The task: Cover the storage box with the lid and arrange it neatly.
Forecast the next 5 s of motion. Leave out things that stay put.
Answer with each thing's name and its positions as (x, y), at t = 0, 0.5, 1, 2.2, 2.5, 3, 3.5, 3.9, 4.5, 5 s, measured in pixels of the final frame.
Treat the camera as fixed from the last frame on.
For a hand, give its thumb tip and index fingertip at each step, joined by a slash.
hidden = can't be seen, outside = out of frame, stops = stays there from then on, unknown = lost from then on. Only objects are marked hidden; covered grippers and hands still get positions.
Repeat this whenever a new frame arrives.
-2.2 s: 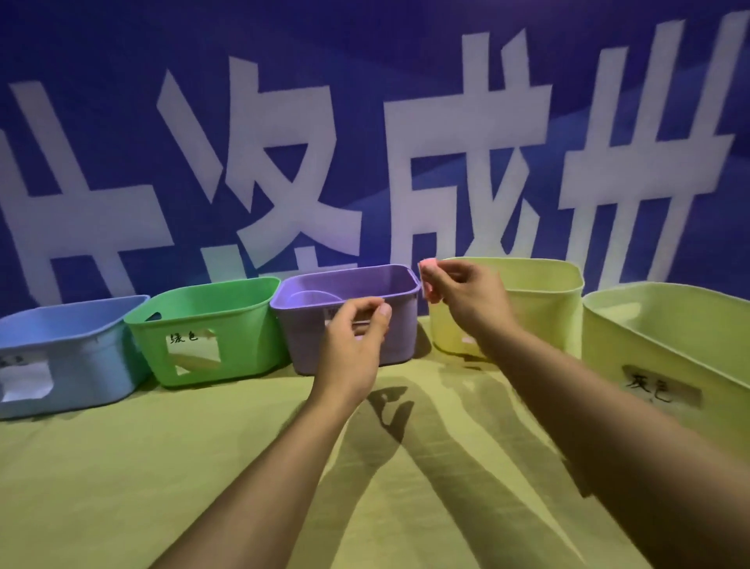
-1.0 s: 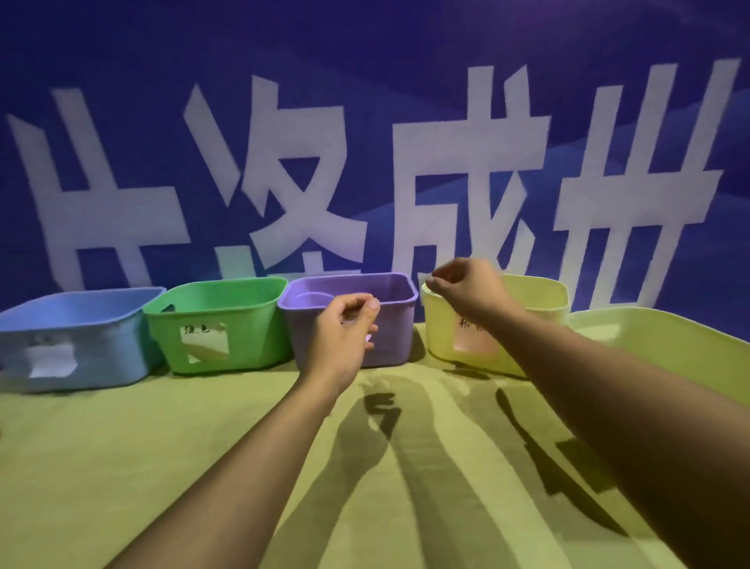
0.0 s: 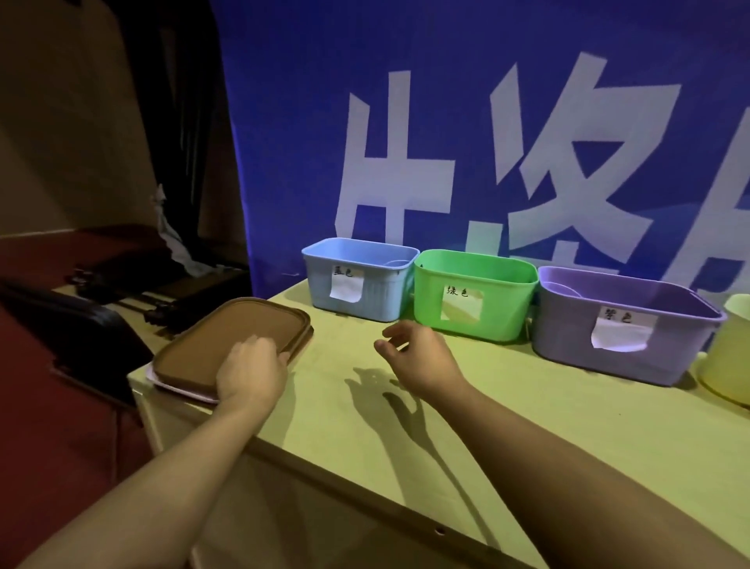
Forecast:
brown lid: (231, 344) (266, 328) (644, 246) outside outside outside outside outside outside outside
left hand: (285, 352)/(274, 356) (308, 316)/(304, 319) (514, 239)/(514, 252) outside outside outside outside outside outside outside
right hand: (375, 339)/(385, 335) (423, 324)/(427, 323) (625, 246)/(675, 224) outside outside outside outside outside outside outside

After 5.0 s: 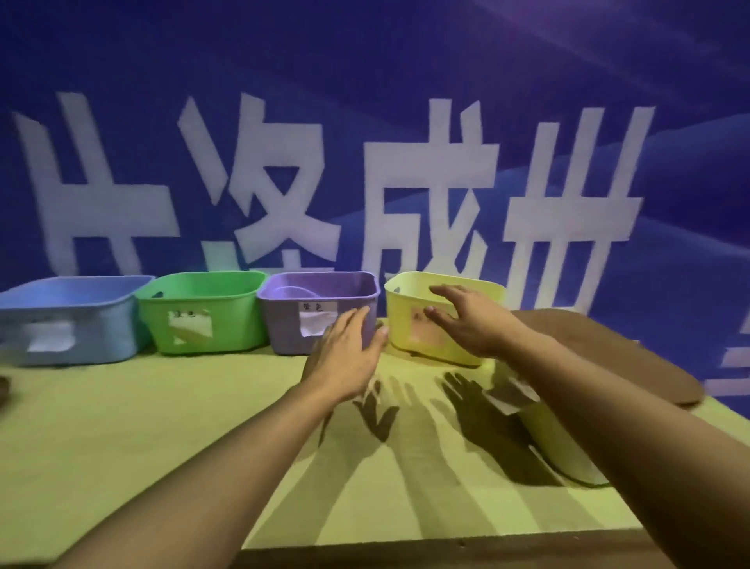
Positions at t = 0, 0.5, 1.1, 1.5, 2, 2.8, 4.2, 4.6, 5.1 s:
brown lid: (4, 388) (4, 388) outside (18, 339) (370, 284) (447, 271) (443, 289) stops
left hand: (385, 323)/(366, 302) (38, 396)/(9, 382) outside (35, 331)/(46, 345) (324, 250)/(319, 264) (409, 268)/(387, 255) (403, 288)/(403, 289) (422, 266)/(406, 260) (426, 275)/(418, 274)
right hand: (424, 305)/(429, 285) (128, 372)/(153, 341) (76, 393)/(107, 361) (163, 322)/(190, 291) (414, 255)/(443, 218) (463, 272)/(491, 267) (465, 288)/(478, 283) stops

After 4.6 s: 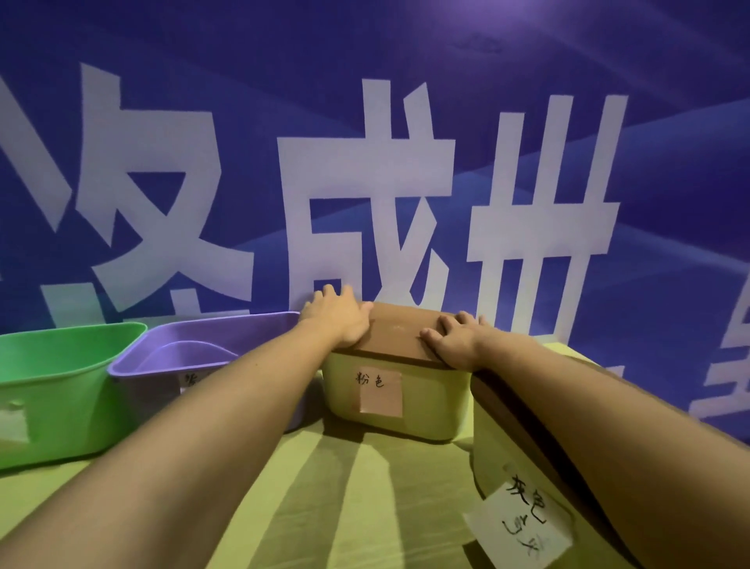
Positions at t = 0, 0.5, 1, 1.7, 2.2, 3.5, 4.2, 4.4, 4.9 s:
light pink lid: hidden hidden hidden hidden outside (98, 386) (207, 325) (204, 334) (195, 340)
left hand: (366, 301)/(346, 293) (373, 311)/(364, 310) (349, 322)/(335, 312) outside outside (16, 375)/outside (204, 377)/(175, 322) (206, 379)/(180, 331) (193, 380)/(172, 339)
right hand: (421, 327)/(440, 316) (421, 327)/(440, 316) (420, 327)/(442, 327) outside/(9, 431) outside (243, 359)/(274, 332) (267, 325)/(301, 314) (259, 335)/(269, 318) (239, 363)/(249, 333)

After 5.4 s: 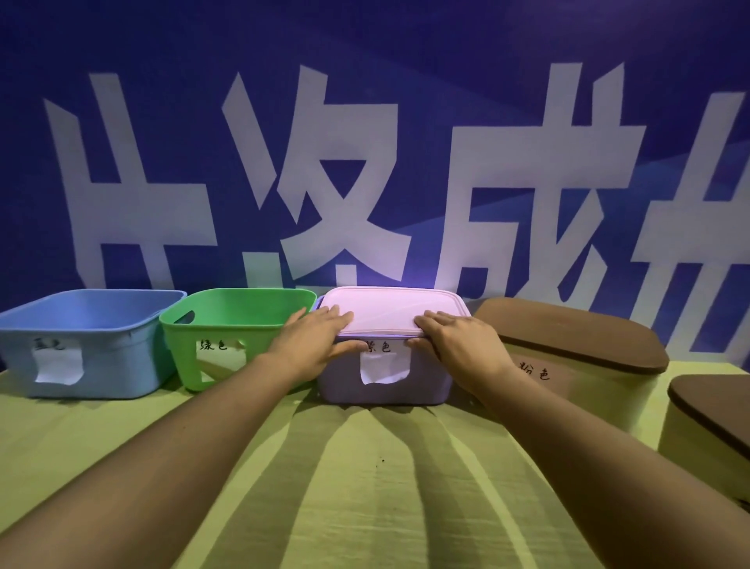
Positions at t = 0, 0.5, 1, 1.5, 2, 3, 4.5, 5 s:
left hand: (367, 344)/(351, 311) (353, 342)/(350, 312) (348, 336)/(345, 307) (340, 334)/(340, 306) (338, 341)/(323, 326) (349, 289)/(335, 302) (359, 290)/(338, 293) (344, 295)/(336, 308)
right hand: (410, 338)/(419, 321) (413, 338)/(403, 314) (414, 335)/(406, 313) (417, 337)/(407, 314) (426, 333)/(410, 302) (406, 328)/(420, 324) (396, 307)/(424, 296) (395, 308)/(423, 299)

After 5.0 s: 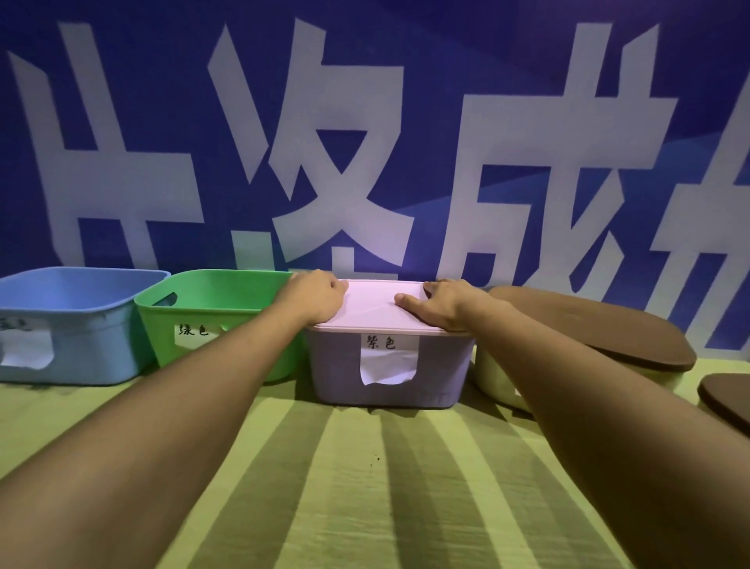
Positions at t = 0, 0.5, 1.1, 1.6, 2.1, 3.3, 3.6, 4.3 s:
light pink lid: (381, 305) (382, 308) (387, 303) (387, 302) (398, 304) stops
green lid: hidden hidden hidden outside outside outside outside (175, 259)
left hand: (340, 279)/(332, 294) (355, 278)/(340, 285) (368, 303)/(354, 288) (351, 313)/(326, 298) (86, 388)/(65, 365) outside outside (145, 272)/(118, 251)
right hand: (395, 295)/(425, 286) (396, 287)/(427, 296) (393, 305)/(417, 300) (394, 317)/(414, 306) (192, 358)/(237, 324) outside outside/(114, 275) (247, 259)/(295, 251)

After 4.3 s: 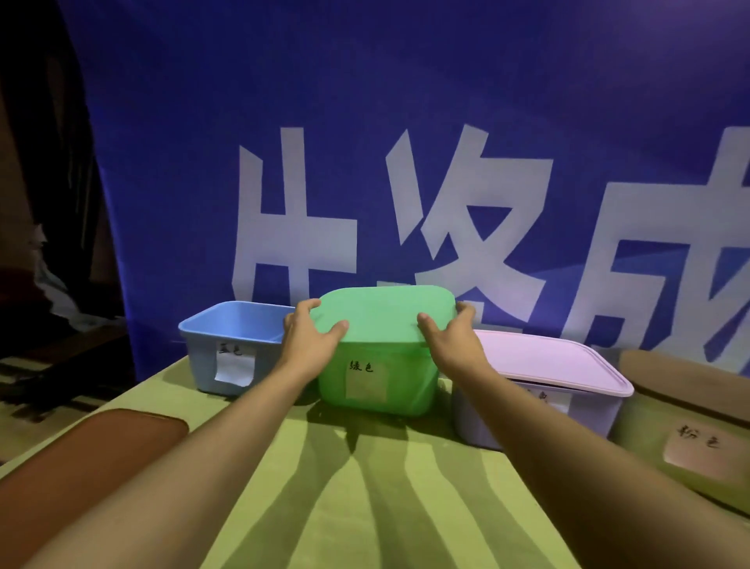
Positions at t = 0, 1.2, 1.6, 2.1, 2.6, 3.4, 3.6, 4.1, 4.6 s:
green lid: (382, 314) (378, 334) stops
orange-brown lid: (82, 475) (82, 475) (82, 475) (82, 475) (78, 480) (213, 351) (248, 309) (262, 306) (266, 323)
left hand: (345, 319)/(319, 300) (351, 315)/(337, 324) (367, 322)/(357, 314) (232, 372)/(225, 364) (123, 505)/(102, 489) (119, 293)/(116, 288) (171, 322)/(131, 300) (202, 303)/(182, 294) (201, 317)/(195, 306)
right hand: (422, 314)/(452, 307) (393, 331)/(415, 337) (394, 331)/(412, 321) (298, 373)/(313, 364) (187, 432)/(214, 408) (267, 326)/(279, 323) (289, 309)/(313, 306) (281, 310)/(320, 291) (284, 326)/(297, 327)

